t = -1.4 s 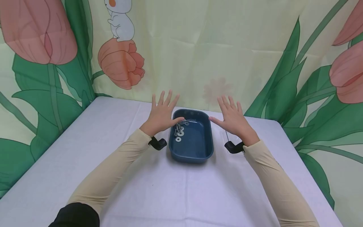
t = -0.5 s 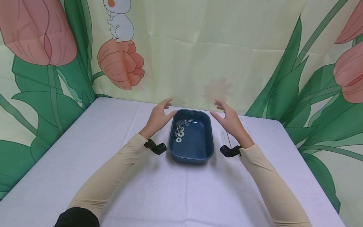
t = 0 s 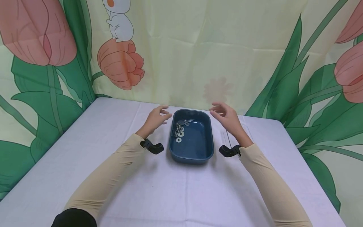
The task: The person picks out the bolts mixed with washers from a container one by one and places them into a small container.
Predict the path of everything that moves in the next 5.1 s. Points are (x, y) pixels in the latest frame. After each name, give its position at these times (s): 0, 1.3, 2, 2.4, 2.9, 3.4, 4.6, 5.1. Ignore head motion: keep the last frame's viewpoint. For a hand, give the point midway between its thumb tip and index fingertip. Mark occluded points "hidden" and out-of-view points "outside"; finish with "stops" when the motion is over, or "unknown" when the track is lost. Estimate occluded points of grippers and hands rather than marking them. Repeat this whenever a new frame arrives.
left hand: (171, 110) (175, 129) (174, 130) (175, 130) (173, 132) stops
right hand: (213, 108) (191, 116) (184, 119) (182, 123) (183, 127) (183, 129) stops

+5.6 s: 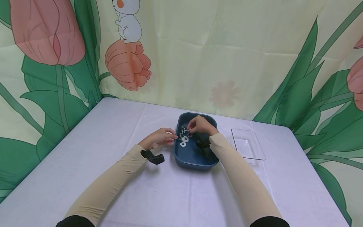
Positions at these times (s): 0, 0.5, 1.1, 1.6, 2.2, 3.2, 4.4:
silver metal bolt: (187, 131) (186, 126) (188, 124) (191, 122) (194, 119) (203, 118) (225, 122)
right hand: (190, 131) (190, 126) (191, 124) (195, 122) (198, 118) (208, 118) (230, 122)

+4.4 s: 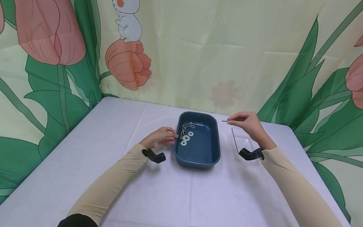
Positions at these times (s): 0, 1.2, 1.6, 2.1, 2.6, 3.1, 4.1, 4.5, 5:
silver metal bolt: (225, 121) (250, 126) (254, 129) (254, 133) (254, 136) (252, 139) (249, 153) stops
right hand: (230, 121) (255, 127) (259, 130) (260, 134) (260, 136) (258, 138) (257, 137) (257, 135) (255, 128)

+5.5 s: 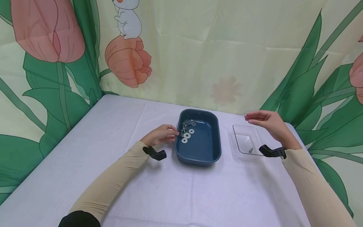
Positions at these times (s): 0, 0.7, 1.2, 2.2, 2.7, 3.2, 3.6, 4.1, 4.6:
right hand: (250, 119) (232, 114) (217, 112) (202, 114) (196, 116) (191, 118) (189, 119) (187, 121) (187, 123)

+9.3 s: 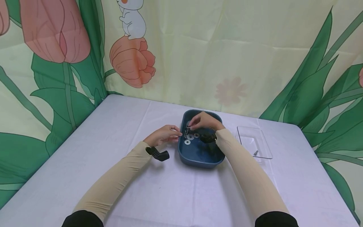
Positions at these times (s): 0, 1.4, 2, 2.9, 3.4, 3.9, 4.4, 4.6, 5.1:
silver metal bolt: (189, 127) (198, 118) (200, 123) (211, 125) (217, 125) (220, 126) (225, 126) (227, 125) (232, 124)
right hand: (192, 128) (201, 119) (203, 124) (213, 127) (220, 126) (223, 127) (229, 126) (230, 125) (236, 125)

